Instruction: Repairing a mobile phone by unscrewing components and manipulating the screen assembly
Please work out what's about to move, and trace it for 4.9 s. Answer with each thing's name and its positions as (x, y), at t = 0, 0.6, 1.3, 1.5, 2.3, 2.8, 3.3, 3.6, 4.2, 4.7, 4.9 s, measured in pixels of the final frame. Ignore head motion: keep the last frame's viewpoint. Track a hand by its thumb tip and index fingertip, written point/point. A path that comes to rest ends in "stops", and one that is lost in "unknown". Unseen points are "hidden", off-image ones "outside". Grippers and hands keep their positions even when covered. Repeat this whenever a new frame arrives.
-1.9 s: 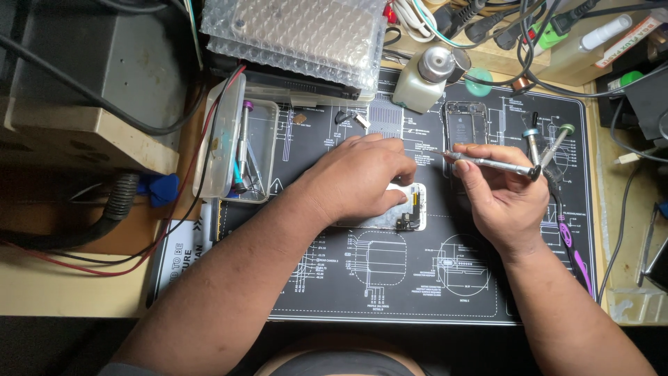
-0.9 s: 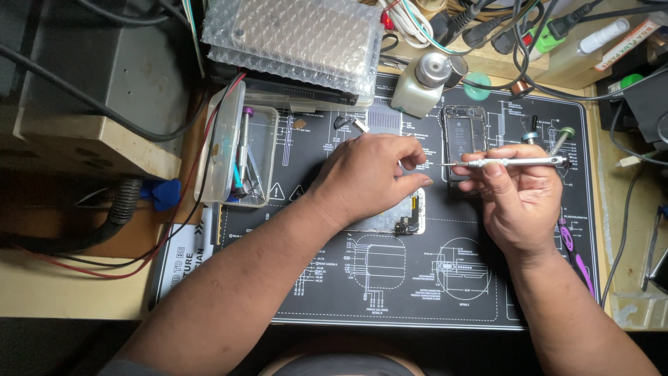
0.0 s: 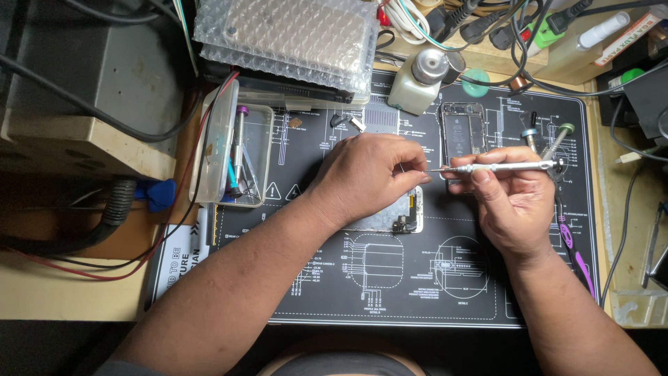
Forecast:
silver precision screwdriver: (501, 167) (548, 153) (551, 159) stops
blue-capped screwdriver: (531, 140) (531, 140) (530, 152) (559, 133) (511, 196) (500, 197) (495, 195) (499, 196) (468, 200) stops
left hand: (423, 175)/(416, 174) (408, 161)/(395, 165) (405, 159)/(393, 163) (409, 165)/(396, 167) (424, 185)/(420, 185) (418, 179)/(413, 185) (415, 181)/(414, 183) (404, 176)/(407, 170) (398, 179)/(394, 182) stops
right hand: (480, 173)/(486, 160) (536, 167)/(557, 128) (532, 162)/(542, 170) (547, 146)/(555, 155) (475, 197)/(478, 185) (465, 196)/(470, 188) (458, 195)/(463, 189) (465, 195)/(468, 190) (446, 206)/(450, 203) stops

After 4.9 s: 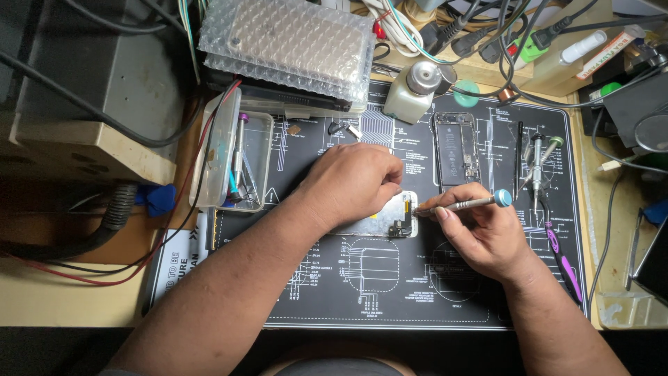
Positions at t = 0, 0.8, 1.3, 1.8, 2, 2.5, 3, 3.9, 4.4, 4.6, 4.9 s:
blue-capped screwdriver: (466, 204) (448, 204) (451, 211) (448, 206) (448, 206) (450, 207) (545, 148) (516, 153) (509, 170) stops
left hand: (394, 186)/(389, 189) (395, 185)/(391, 188) (392, 186)/(391, 189) (391, 185)/(391, 186) (390, 185)/(391, 187) (392, 186)/(392, 187) (399, 126)/(389, 138) (377, 142)/(377, 147) (348, 256)/(337, 199) (350, 260)/(339, 196) (363, 220)/(365, 150)
right hand: (439, 211)/(441, 210) (425, 217)/(452, 184) (444, 216)/(471, 208) (463, 205)/(474, 191) (461, 211)/(476, 195) (456, 210)/(479, 197) (535, 156)/(563, 140) (509, 161)/(522, 161) (441, 201)/(449, 192) (425, 218)/(423, 205) (431, 225)/(441, 234)

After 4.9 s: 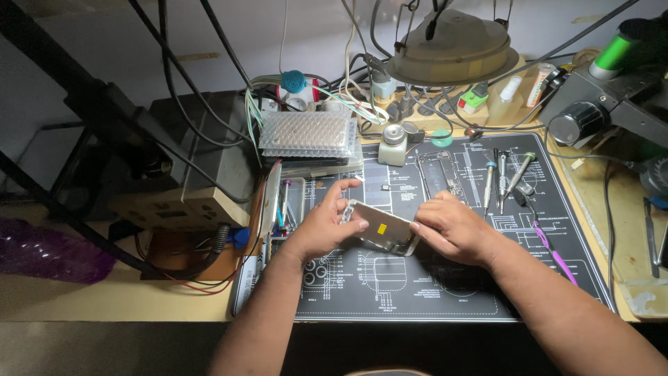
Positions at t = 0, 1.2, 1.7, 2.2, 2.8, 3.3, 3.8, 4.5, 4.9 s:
white phone screen assembly: (382, 229) (361, 249) (392, 262) (385, 251) stops
small black camera flex cable: (350, 180) (357, 184) (405, 189) (392, 220) (388, 222) (390, 221) (392, 218) (391, 203) (393, 208)
small silver metal bracket: hidden hidden hidden (395, 218) (391, 219) (395, 217) (396, 214) (396, 198) (398, 200)
left hand: (362, 229)/(358, 184) (353, 227)/(359, 207) (386, 236)/(380, 222) (377, 225)/(379, 202) (378, 225)/(383, 220) (375, 222)/(381, 217) (378, 213)/(392, 203) (386, 207)/(391, 198) (393, 212)/(397, 203)
right hand: (413, 227)/(427, 235) (363, 187)/(365, 183) (409, 191)/(409, 190) (404, 222)/(405, 221) (401, 220)/(400, 223) (409, 226)/(404, 223) (409, 222)/(406, 229) (415, 209)/(414, 215) (396, 208)/(397, 204)

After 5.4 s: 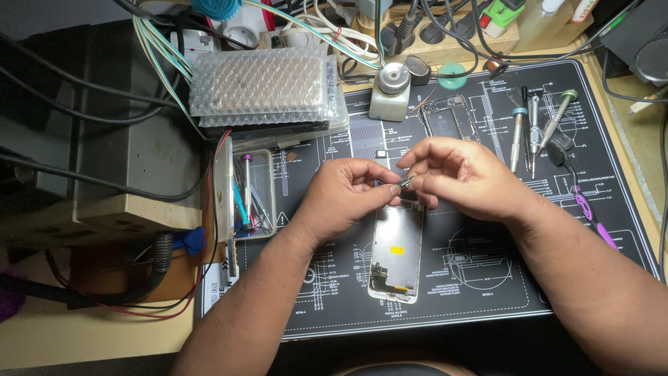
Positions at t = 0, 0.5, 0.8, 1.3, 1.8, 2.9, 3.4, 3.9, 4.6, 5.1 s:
small black camera flex cable: (403, 185) (403, 191) (404, 190) (405, 192) (404, 189) (392, 183) (390, 183) (390, 174) (397, 191) (397, 200)
small silver metal bracket: (409, 181) hidden hidden hidden hidden hidden (402, 182) (413, 178) (405, 186) (407, 198)
left hand: (393, 193)/(399, 180) (393, 197)/(399, 185) (394, 197)/(400, 185) (393, 199)/(399, 187) (392, 198)/(398, 186) (394, 194)/(391, 169) (390, 192)/(391, 170) (382, 181)/(391, 171) (380, 189)/(387, 192) (383, 207)/(387, 196)
right hand: (413, 183)/(401, 174) (410, 193)/(406, 186) (413, 192)/(407, 188) (413, 190)/(407, 188) (412, 192)/(407, 185) (403, 184)/(398, 172) (416, 157)/(402, 174) (425, 174)/(414, 155) (408, 196)/(404, 182) (415, 202)/(414, 196)

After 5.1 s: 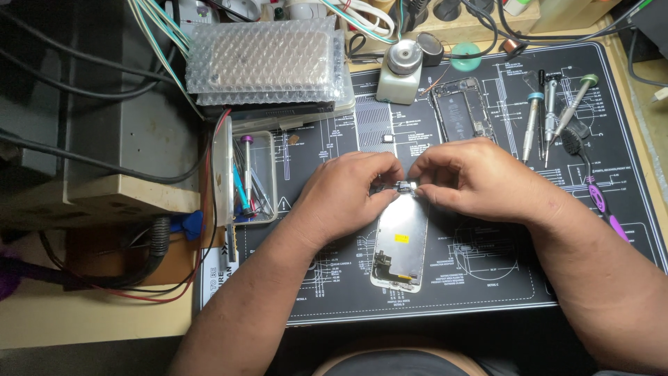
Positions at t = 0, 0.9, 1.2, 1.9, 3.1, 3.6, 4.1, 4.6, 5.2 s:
small silver metal bracket: (413, 185) (428, 150) stops
black tweezers: (541, 114) (541, 114) (541, 114) (541, 87) (476, 183) (482, 195) (467, 188) stops
left hand: (389, 194)/(395, 183) (391, 188)/(391, 190) (390, 185)/(396, 187) (387, 192)/(384, 195) stops
right hand: (423, 190)/(421, 184) (444, 194)/(452, 193) (578, 117)/(578, 124) (544, 93)/(552, 96) (475, 198)/(458, 193) (448, 214)/(471, 211) (439, 207)/(446, 204) stops

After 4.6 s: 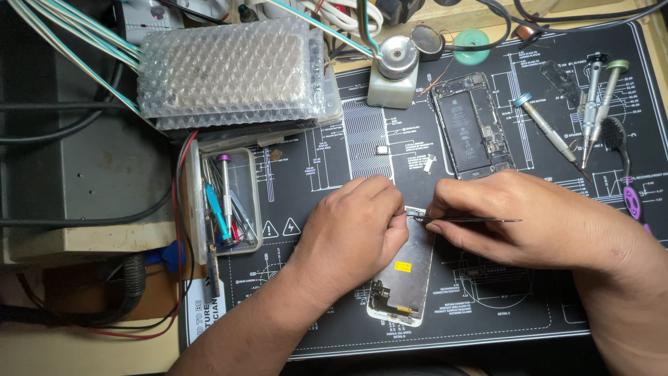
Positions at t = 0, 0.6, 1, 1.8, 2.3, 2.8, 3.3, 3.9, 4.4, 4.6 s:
black tweezers: (470, 219) (470, 219) (469, 221) (467, 223) (473, 230) (495, 222) (517, 212) (476, 215) stops
left hand: (397, 214)/(386, 218) (398, 214)/(385, 219) (393, 214)/(382, 217) (389, 221)/(389, 219) (399, 238)/(408, 228) (395, 238)/(400, 228) (394, 219)/(397, 210) (398, 230)/(396, 223) stops
right hand: (439, 235)/(450, 228) (437, 235)/(453, 228) (437, 235)/(458, 226) (434, 236)/(462, 229) (436, 242)/(461, 239) (455, 234)/(486, 228) (468, 219)/(476, 213) (448, 227)/(437, 220) stops

